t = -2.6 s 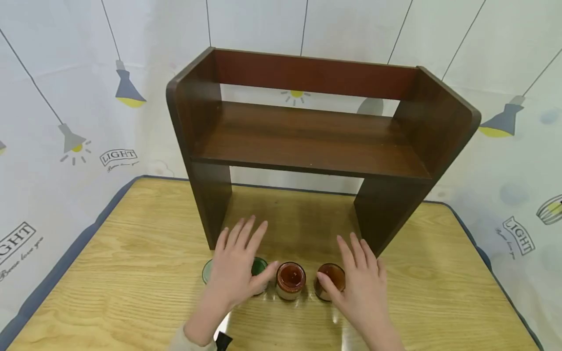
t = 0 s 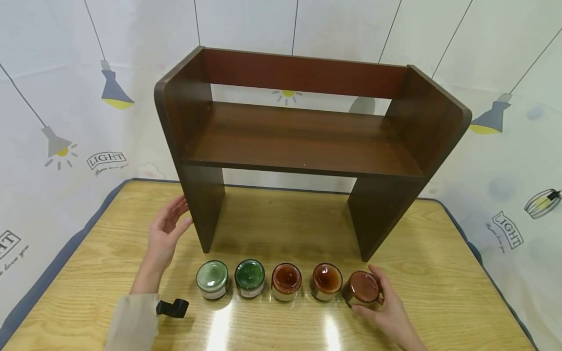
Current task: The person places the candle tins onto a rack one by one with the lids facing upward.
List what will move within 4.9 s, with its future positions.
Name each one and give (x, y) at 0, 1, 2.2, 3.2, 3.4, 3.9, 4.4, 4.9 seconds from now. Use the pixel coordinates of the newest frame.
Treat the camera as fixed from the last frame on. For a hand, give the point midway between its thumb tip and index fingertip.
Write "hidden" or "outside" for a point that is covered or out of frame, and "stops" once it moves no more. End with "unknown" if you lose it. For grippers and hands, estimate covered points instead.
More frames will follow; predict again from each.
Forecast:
amber candle jar with black lid: (362, 290) (362, 290) (367, 280) (380, 259) (381, 255) (382, 245) (381, 235) (378, 221)
right hand: (357, 280) (354, 286) (359, 275) (371, 255) (373, 252) (374, 241) (371, 231) (368, 220)

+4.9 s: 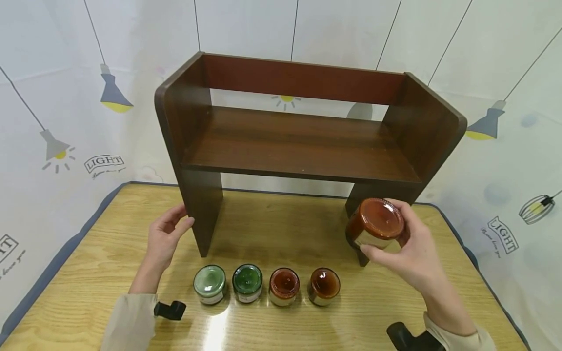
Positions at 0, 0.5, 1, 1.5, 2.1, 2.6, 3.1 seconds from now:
amber candle jar with black lid: (375, 225) (365, 207) (350, 182) (333, 157) (304, 132) (278, 114) (258, 104)
right hand: (366, 224) (357, 206) (342, 182) (325, 157) (298, 134) (276, 120) (262, 109)

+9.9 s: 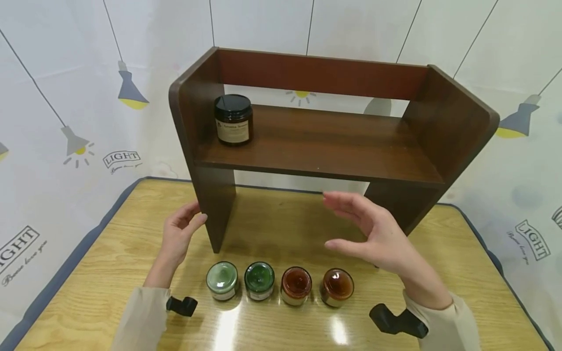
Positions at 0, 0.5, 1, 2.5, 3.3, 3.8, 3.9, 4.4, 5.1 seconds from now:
amber candle jar with black lid: (337, 287) (337, 287) (337, 287) (337, 287) (337, 286) (337, 286) (337, 286) (341, 282) (346, 267)
right hand: (326, 219) (337, 246) (341, 268) (338, 283) (334, 283) (332, 284) (332, 284) (336, 280) (341, 265)

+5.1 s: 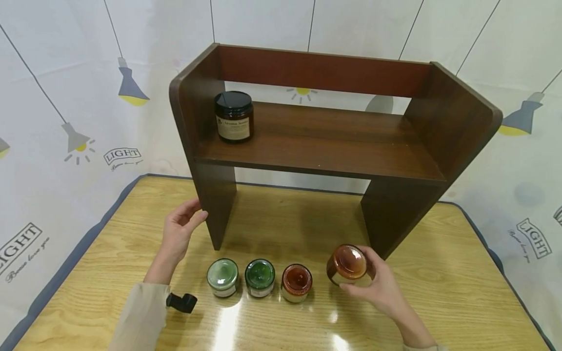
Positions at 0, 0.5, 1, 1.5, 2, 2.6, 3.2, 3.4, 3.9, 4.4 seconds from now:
amber candle jar with black lid: (347, 265) (351, 253) (353, 242) (352, 229) (354, 211) (354, 177) (342, 139) (335, 132) (322, 116) (316, 103)
right hand: (341, 263) (346, 252) (347, 241) (346, 230) (348, 213) (346, 179) (335, 145) (331, 138) (321, 123) (317, 111)

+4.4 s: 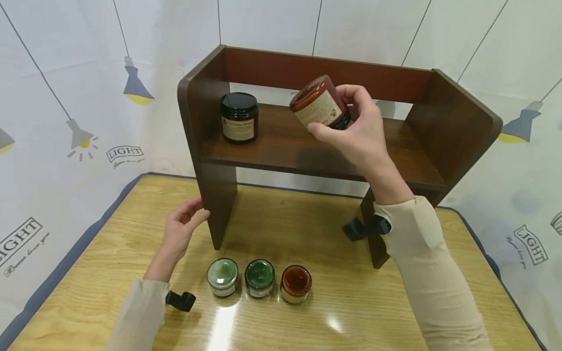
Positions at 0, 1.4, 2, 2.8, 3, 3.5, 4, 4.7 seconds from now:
amber candle jar with black lid: (321, 106) (295, 105) (287, 116) (280, 121) stops
right hand: (321, 114) (294, 98) (285, 110) (276, 116) (276, 116) (286, 112) (304, 120) (318, 142)

